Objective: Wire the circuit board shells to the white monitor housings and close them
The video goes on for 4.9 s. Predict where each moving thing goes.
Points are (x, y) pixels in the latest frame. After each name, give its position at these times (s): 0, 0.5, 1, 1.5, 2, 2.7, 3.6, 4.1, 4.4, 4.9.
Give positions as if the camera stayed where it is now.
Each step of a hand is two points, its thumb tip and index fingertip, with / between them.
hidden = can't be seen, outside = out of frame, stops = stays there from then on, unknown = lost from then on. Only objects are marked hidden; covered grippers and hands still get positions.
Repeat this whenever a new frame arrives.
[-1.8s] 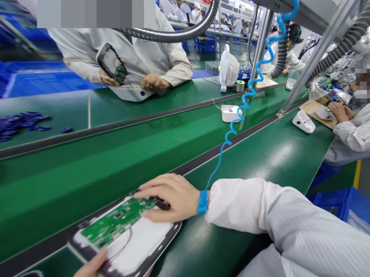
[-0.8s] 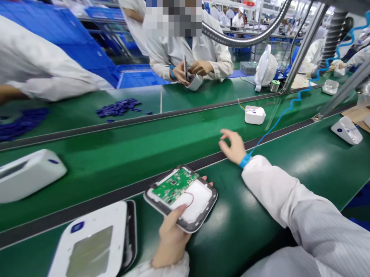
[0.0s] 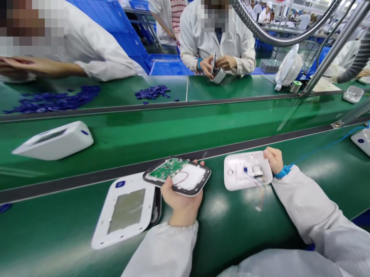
circuit board shell with white display face: (177, 175) (180, 175) (186, 175) (206, 185) (224, 189) (224, 189) (232, 193) (229, 190) stops
white monitor housing: (247, 170) (254, 187) (257, 186) (261, 189) stops
left hand: (170, 176)/(181, 163) (171, 177)/(185, 163) (176, 178)/(192, 163) (205, 197)/(220, 171) (222, 219)/(225, 187) (220, 220)/(226, 190) unknown
right hand: (265, 150)/(266, 159) (235, 196)/(246, 189) (235, 194)/(239, 187) (239, 185)/(236, 190) (229, 206)/(231, 208) (230, 204)/(232, 209) (238, 198)/(225, 196) (263, 241)/(254, 220) (261, 218)/(260, 222) (247, 173)/(247, 176)

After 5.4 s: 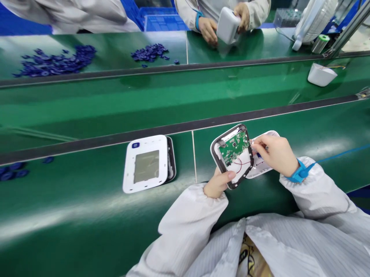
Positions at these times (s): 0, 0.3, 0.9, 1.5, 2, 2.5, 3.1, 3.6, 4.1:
circuit board shell with white display face: (232, 155) (234, 155) (233, 154) (239, 159) (239, 159) (249, 146) (242, 146) (229, 151) (232, 148)
white monitor housing: (262, 154) (262, 154) (262, 154) (262, 154) (262, 154) (262, 154) (262, 154) (253, 164) (253, 166)
left hand: (236, 171)/(246, 150) (237, 172)/(242, 151) (235, 170)/(242, 151) (238, 178)/(245, 152) (235, 176)/(246, 154) (203, 148)/(226, 139) (248, 173)/(232, 134) (237, 188)/(234, 142) (231, 172)/(236, 140)
right hand: (252, 145)/(254, 150) (246, 153)/(248, 158) (246, 152)/(248, 156) (247, 160)/(242, 136) (247, 157)/(242, 135) (260, 152)/(253, 155) (259, 144)/(254, 126) (246, 150)/(252, 145) (243, 146)/(247, 150)

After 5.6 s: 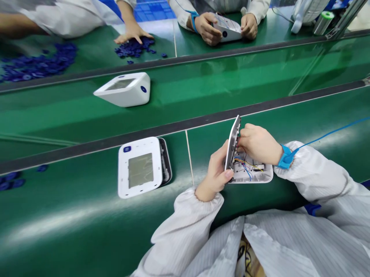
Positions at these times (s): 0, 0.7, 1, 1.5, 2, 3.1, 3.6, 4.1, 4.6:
circuit board shell with white display face: (232, 148) (233, 149) (233, 148) (234, 149) (235, 149) (259, 163) (259, 163) (235, 145) (242, 157)
white monitor housing: (251, 165) (251, 165) (251, 165) (251, 165) (251, 165) (260, 167) (260, 167) (235, 150) (242, 161)
left hand: (231, 172)/(239, 144) (232, 175)/(232, 134) (234, 175)/(233, 136) (234, 177)/(233, 137) (236, 178)/(234, 138) (253, 188)/(259, 153) (262, 192)/(258, 149) (251, 164)/(222, 138) (228, 133)/(225, 124)
right hand: (235, 146)/(242, 149) (238, 161)/(245, 157) (242, 160)/(242, 162) (241, 163)/(241, 160) (242, 163)/(243, 166) unknown

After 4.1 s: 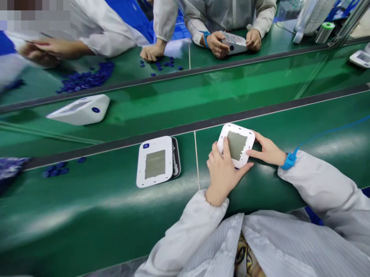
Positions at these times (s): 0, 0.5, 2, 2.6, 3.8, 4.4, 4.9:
circuit board shell with white display face: (236, 145) (240, 155) (254, 166) (236, 165) (252, 167) (250, 160) (255, 163)
white monitor housing: (236, 149) (241, 159) (263, 165) (254, 167) (260, 170) (258, 164) (261, 166)
left hand: (250, 163)/(224, 138) (230, 134)/(227, 126) (268, 183)/(258, 143) (272, 184)/(262, 148) (267, 182)/(258, 145) (266, 181)/(260, 147) (267, 181)/(260, 152)
right hand: (246, 152)/(244, 130) (255, 154)/(242, 133) (273, 164)/(278, 142) (254, 183)/(242, 157) (247, 140)/(245, 127) (243, 132)/(249, 123) (245, 132)/(259, 134)

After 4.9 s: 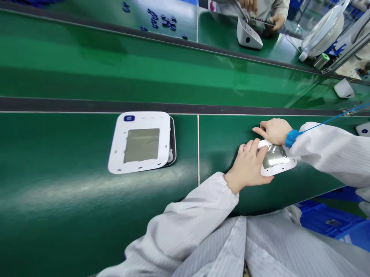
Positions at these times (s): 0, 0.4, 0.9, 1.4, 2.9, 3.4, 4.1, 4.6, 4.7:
circuit board shell with white display face: (275, 157) (275, 153) (260, 133) (253, 134) (249, 44) stops
white monitor housing: (275, 162) (275, 157) (261, 117) (261, 128) (249, 58) stops
left hand: (270, 177)/(266, 150) (269, 177)/(266, 150) (260, 154)/(254, 130) (247, 141)/(227, 112) (248, 141)/(250, 132) (244, 144)/(246, 132) (168, 144)/(137, 128) (242, 141)/(243, 126) (245, 142)/(246, 127)
right hand: (253, 128)/(263, 134) (271, 111)/(269, 121) (278, 148)/(270, 119) (268, 163)/(276, 127) (240, 129)/(236, 130) (240, 131)/(238, 134) (234, 131)/(236, 138) stops

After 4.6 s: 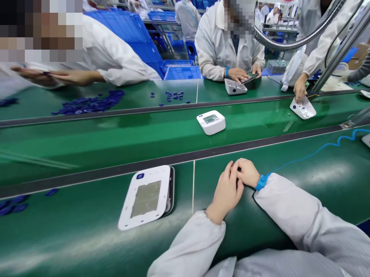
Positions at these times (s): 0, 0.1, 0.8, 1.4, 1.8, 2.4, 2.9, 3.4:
right hand: (230, 169)/(233, 174) (231, 170)/(234, 175) (230, 171)/(235, 175) (230, 171)/(234, 175) (229, 170)/(233, 176) (233, 169)/(225, 158) (232, 169)/(226, 165) (233, 170)/(226, 166)

